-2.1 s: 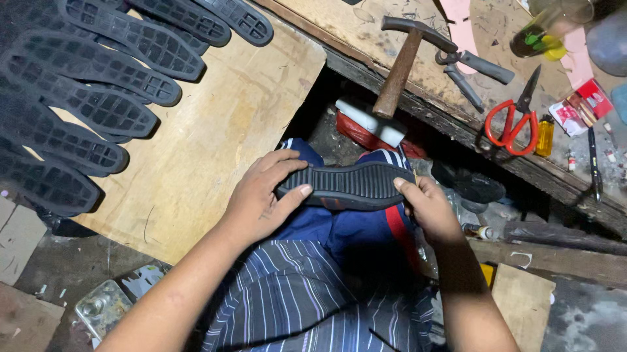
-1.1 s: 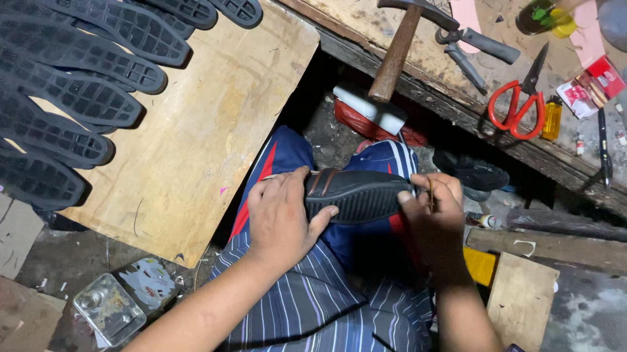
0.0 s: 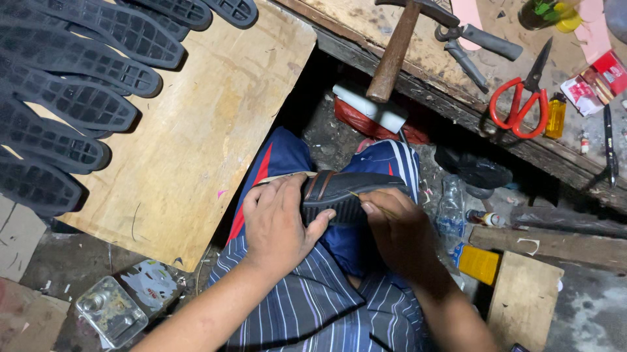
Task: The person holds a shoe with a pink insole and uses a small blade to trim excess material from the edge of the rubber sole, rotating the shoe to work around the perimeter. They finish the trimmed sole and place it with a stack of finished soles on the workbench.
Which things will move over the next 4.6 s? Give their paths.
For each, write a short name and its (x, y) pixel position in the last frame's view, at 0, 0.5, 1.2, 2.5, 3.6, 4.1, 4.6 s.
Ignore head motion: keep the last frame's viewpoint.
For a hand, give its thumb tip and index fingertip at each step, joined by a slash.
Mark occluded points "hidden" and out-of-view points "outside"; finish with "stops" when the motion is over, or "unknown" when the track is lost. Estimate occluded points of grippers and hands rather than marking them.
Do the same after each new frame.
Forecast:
black loafer with brown strap and pink underside: (335, 184) (336, 187) (321, 191) (319, 192) (332, 194) (315, 120) (449, 80)
black ribbed rubber sole: (335, 210) (346, 210) (353, 215) (350, 213) (356, 244) (373, 243) (373, 243)
thin yellow stick tool: (368, 202) (386, 203) (406, 204) (377, 203) (423, 209) (459, 206) (531, 202)
left hand: (332, 215)/(305, 173) (329, 216)/(305, 175) (370, 214)/(358, 170) (367, 213)/(358, 174) (345, 211)/(346, 177) (301, 81)/(318, 76) (334, 151)/(331, 122)
right hand: (370, 203)/(364, 200) (410, 200)/(407, 192) (380, 208)/(396, 187) (384, 212)/(380, 201) (415, 228)/(412, 227) (408, 207)/(390, 197) (521, 196)/(470, 142)

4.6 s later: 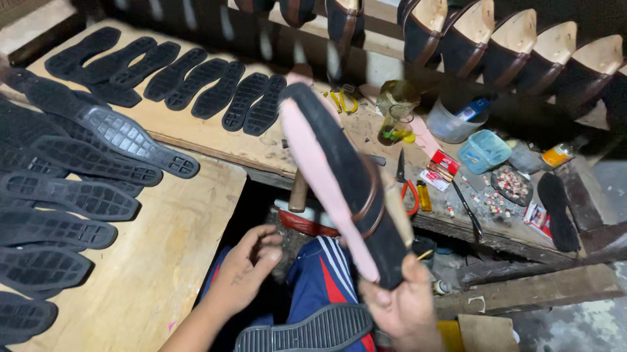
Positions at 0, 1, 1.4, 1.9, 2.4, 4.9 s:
black loafer with brown strap and pink underside: (343, 186) (389, 19) (389, 19) hidden hidden hidden
black loafer with brown strap and pink underside: (421, 29) (428, 19) (442, 27) (375, 150) (221, 250) hidden
left hand: (278, 254)/(273, 230) (265, 263)/(255, 259) (266, 263)/(255, 262) (265, 247)/(271, 224) (193, 236)/(193, 226) outside
right hand: (413, 254)/(373, 223) (423, 15)/(453, 7) (470, 21)/(453, 37) (412, 202)/(405, 220) (366, 288)/(368, 280) unknown

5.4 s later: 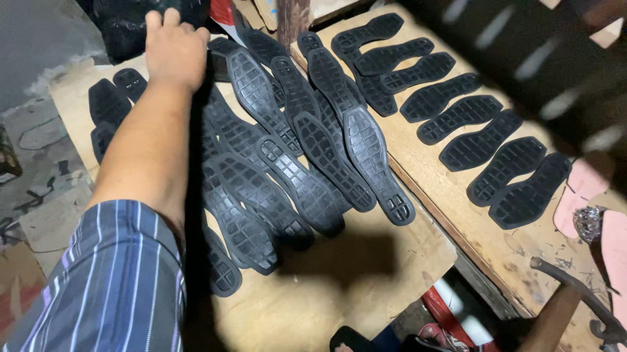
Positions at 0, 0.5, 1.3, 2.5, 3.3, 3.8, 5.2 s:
black loafer with brown strap and pink underside: hidden outside outside (361, 323) (352, 303) (331, 281) (370, 286)
black ribbed rubber sole: (201, 64) (244, 103) outside outside (381, 330) (355, 295) (410, 324)
left hand: (205, 27)/(204, 29) (235, 105)/(226, 80) outside/(363, 327) (388, 313)/(419, 291) (388, 306)/(380, 258) (332, 231)/(331, 221) outside/(400, 291)

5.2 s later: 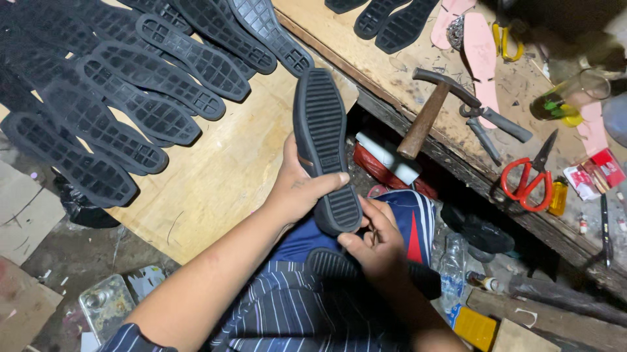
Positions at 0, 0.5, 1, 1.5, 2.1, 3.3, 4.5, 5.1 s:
black loafer with brown strap and pink underside: (308, 156) (310, 166) (320, 171) (331, 158) (331, 163) (328, 180) (336, 184) (334, 181)
black ribbed rubber sole: (327, 152) (326, 155) (321, 160) (316, 159) (306, 164) (353, 177) (312, 179) (309, 174)
thin yellow stick tool: (373, 233) (372, 238) (371, 245) (370, 254) (365, 241) (371, 218) (371, 251) (371, 253)
left hand: (342, 177)/(313, 127) (343, 169)/(317, 142) (333, 171)/(323, 148) (332, 178)/(320, 149) (336, 197)/(325, 149) (367, 230)/(335, 173) (338, 235)/(337, 201) (336, 227)/(333, 191)
right hand: (344, 235)/(357, 198) (353, 233)/(370, 197) (336, 245)/(364, 205) (328, 245)/(370, 205) (341, 255)/(363, 201) (333, 223)/(362, 200) (363, 250)/(361, 236) (362, 250)/(360, 237)

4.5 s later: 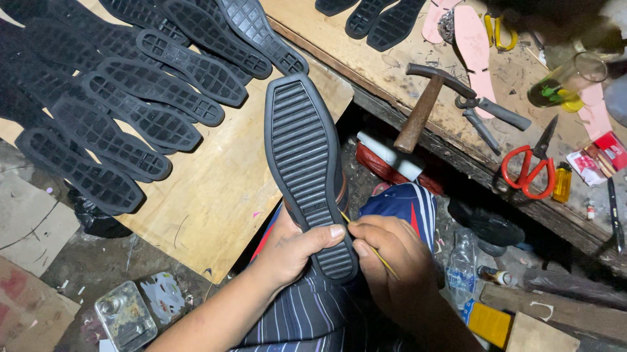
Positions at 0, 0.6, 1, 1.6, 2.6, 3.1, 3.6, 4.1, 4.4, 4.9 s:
black loafer with brown strap and pink underside: (333, 181) (332, 178) (317, 169) (318, 171) (294, 160) (289, 157) (289, 159) (306, 165) (303, 168) (305, 170)
black ribbed rubber sole: (310, 178) (307, 173) (318, 159) (319, 160) (308, 146) (303, 144) (303, 147) (310, 157) (316, 161) (317, 159)
thin yellow stick tool: (370, 245) (371, 246) (394, 215) (382, 217) (369, 241) (351, 242) (357, 248) (371, 203) (368, 207) (372, 198)
left hand: (337, 231)/(336, 198) (335, 223)/(331, 188) (337, 183)/(337, 167) (335, 172)/(338, 178) (335, 167)/(325, 159) (334, 167)/(305, 154) (333, 169)/(308, 154) (327, 183)/(304, 154) (323, 179)/(306, 152) (327, 169)/(315, 137)
right hand: (362, 245)/(360, 230) (362, 245)/(359, 232) (376, 217)/(375, 212) (367, 222)/(369, 218) (351, 237)/(350, 226) (339, 239)/(336, 225) (353, 242)/(351, 235) (343, 217)/(344, 190) (342, 217)/(340, 190) (372, 198)/(364, 193)

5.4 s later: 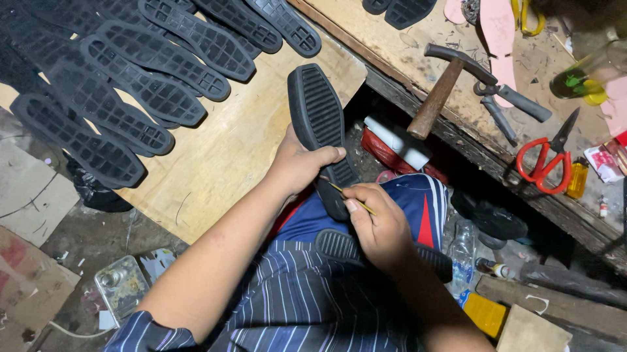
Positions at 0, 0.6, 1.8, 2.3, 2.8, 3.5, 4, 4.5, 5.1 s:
black loafer with brown strap and pink underside: (310, 152) (310, 152) (320, 175) (323, 173) (312, 173) (308, 181) (332, 180) (342, 188) (331, 188)
black ribbed rubber sole: (326, 142) (325, 140) (304, 168) (303, 169) (316, 165) (312, 191) (332, 206) (340, 210) (336, 212)
thin yellow stick tool: (353, 199) (357, 201) (345, 192) (344, 200) (345, 191) (340, 214) (411, 197) (386, 197) (387, 191)
left hand: (339, 153)/(328, 119) (337, 152)/(333, 119) (311, 182)/(318, 162) (313, 182)/(319, 162) (325, 190)/(321, 132) (322, 164)/(322, 138) (355, 186)/(350, 154) (363, 199)/(363, 163) (356, 197)/(351, 164)
right hand: (351, 203)/(348, 193) (356, 206)/(352, 196) (344, 199)/(344, 184) (344, 203)/(341, 195) (320, 200)/(339, 151) (313, 224)/(341, 176) (430, 216)/(422, 198) (393, 207)/(392, 192) (400, 210)/(402, 196)

